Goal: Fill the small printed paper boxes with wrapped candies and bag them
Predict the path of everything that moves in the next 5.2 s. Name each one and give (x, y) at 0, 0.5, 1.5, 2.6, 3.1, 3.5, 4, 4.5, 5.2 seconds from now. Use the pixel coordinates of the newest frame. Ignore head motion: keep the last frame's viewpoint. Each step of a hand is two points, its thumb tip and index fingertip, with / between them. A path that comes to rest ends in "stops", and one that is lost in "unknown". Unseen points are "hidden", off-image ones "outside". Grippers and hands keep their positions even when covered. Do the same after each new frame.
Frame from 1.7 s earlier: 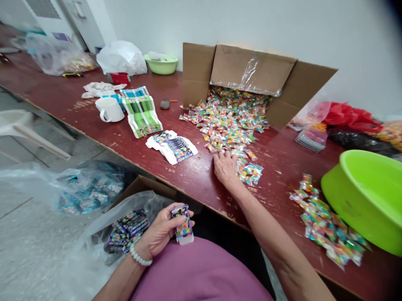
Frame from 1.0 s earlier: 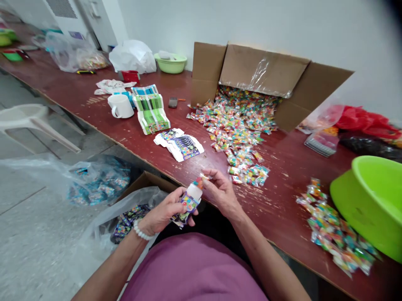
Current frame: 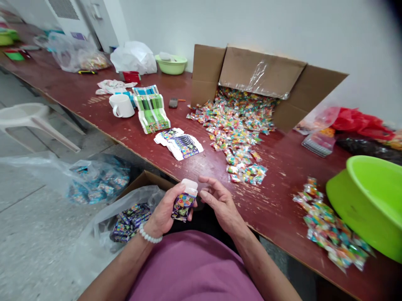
small purple printed paper box: hidden hidden hidden (188, 148) (185, 177) (189, 204) (193, 190) (192, 199) (187, 206)
left hand: (187, 186)/(196, 193) (187, 184)/(195, 183) (190, 186)/(198, 187) (145, 193)/(145, 189) (159, 175)/(166, 174) (193, 212)/(205, 207) (201, 195)/(200, 191) (193, 194)/(189, 183) (188, 186)/(197, 188)
right hand: (201, 193)/(198, 180) (193, 192)/(192, 195) (188, 202)/(189, 196) (191, 150)/(200, 146) (197, 162)/(197, 164) (196, 183)/(192, 173) (199, 183)/(198, 185) (200, 183)/(198, 184) (197, 191)/(195, 193)

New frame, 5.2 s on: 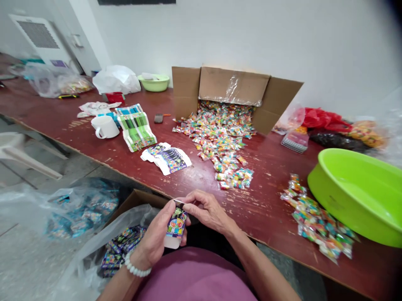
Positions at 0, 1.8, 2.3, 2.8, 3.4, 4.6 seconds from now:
small purple printed paper box: (177, 224) (163, 251) (178, 220) (190, 226) (189, 222) (186, 229)
clear-wrapped colorful candy: hidden (219, 179) (214, 185) (201, 203) (198, 208) hidden
left hand: (176, 202)/(186, 203) (165, 253)/(169, 243) (185, 220)/(186, 211) (196, 224)/(200, 210) (196, 226)/(198, 210) (189, 204)/(196, 199)
right hand: (184, 206)/(184, 209) (220, 189)/(217, 186) (216, 187)/(210, 182) (202, 207)/(200, 199) (203, 204)/(205, 201) (191, 209)/(191, 211)

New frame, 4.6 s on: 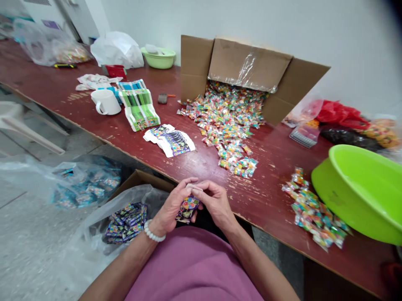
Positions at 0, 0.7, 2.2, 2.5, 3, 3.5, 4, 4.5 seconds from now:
small purple printed paper box: hidden hidden (179, 207) (177, 203) (184, 195) (193, 210) (187, 215) (184, 210)
left hand: (192, 186)/(198, 181) (188, 184)/(200, 182) (179, 203)/(195, 199) (186, 204)/(192, 203) (187, 196)/(178, 181) (191, 200)/(193, 194) (183, 192)/(199, 198) (178, 186)/(197, 191)
right hand: (194, 190)/(193, 192) (189, 197)/(189, 197) (186, 180)/(187, 182) (187, 188)/(183, 180) (189, 181)/(192, 176) (198, 194)/(201, 189) (196, 197)/(197, 196) (185, 190)/(188, 194)

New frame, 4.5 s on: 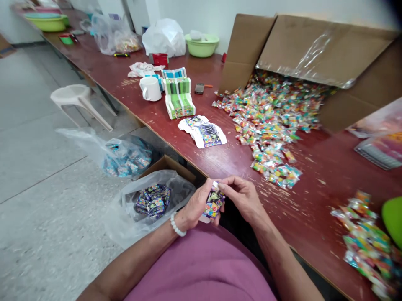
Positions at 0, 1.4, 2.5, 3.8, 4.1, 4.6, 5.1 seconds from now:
small purple printed paper box: (213, 203) (188, 213) (213, 202) (209, 199) stops
clear-wrapped colorful candy: hidden (250, 164) (227, 180) (225, 183) (226, 183) (226, 182) (222, 183)
left hand: (211, 178)/(227, 188) (192, 213)/(195, 210) (228, 186)/(227, 190) (222, 199)/(222, 190) (221, 200)/(222, 190) (218, 201)/(220, 191) (218, 199)/(220, 190)
right hand: (218, 185)/(219, 188) (251, 165)/(247, 161) (234, 183)/(229, 177) (235, 181)/(232, 184) (237, 181)/(234, 184) (238, 182)/(234, 184) (233, 181)/(230, 184)

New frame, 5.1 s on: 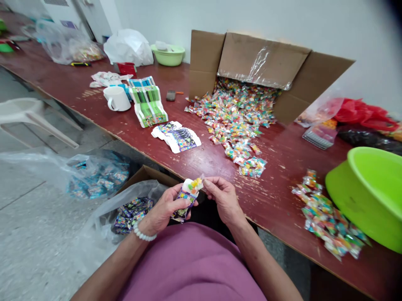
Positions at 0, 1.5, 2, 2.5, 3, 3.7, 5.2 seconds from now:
small purple printed paper box: (183, 203) (184, 203) (182, 206) (180, 206) (179, 208) (154, 201) hidden
left hand: (193, 201)/(196, 191) (191, 187)/(195, 183) (186, 188)/(191, 182) (180, 179)/(193, 182) (181, 181)/(195, 183) (150, 183)/(157, 180) (191, 208)/(211, 203)
right hand: (205, 181)/(204, 184) (192, 186)/(190, 182) (190, 188)/(187, 191) (187, 194)/(185, 195) (183, 195)/(184, 196) (163, 202)/(165, 172) (200, 171)/(197, 173)

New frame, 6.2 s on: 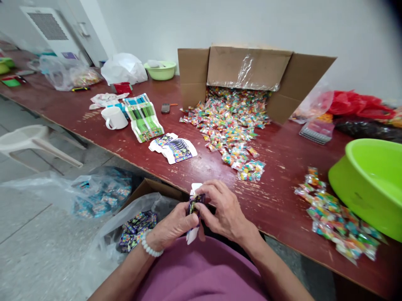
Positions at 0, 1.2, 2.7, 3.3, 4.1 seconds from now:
small purple printed paper box: (195, 212) (199, 201) (195, 215) (194, 219) (173, 225)
left hand: (199, 217)/(213, 224) (204, 202)/(193, 186) (192, 190)/(207, 195) (197, 192)/(201, 188) (181, 227)/(184, 221)
right hand: (200, 203)/(196, 196) (206, 191)/(205, 185) (197, 197)/(197, 197) (198, 200)/(196, 200) (233, 168)/(233, 170)

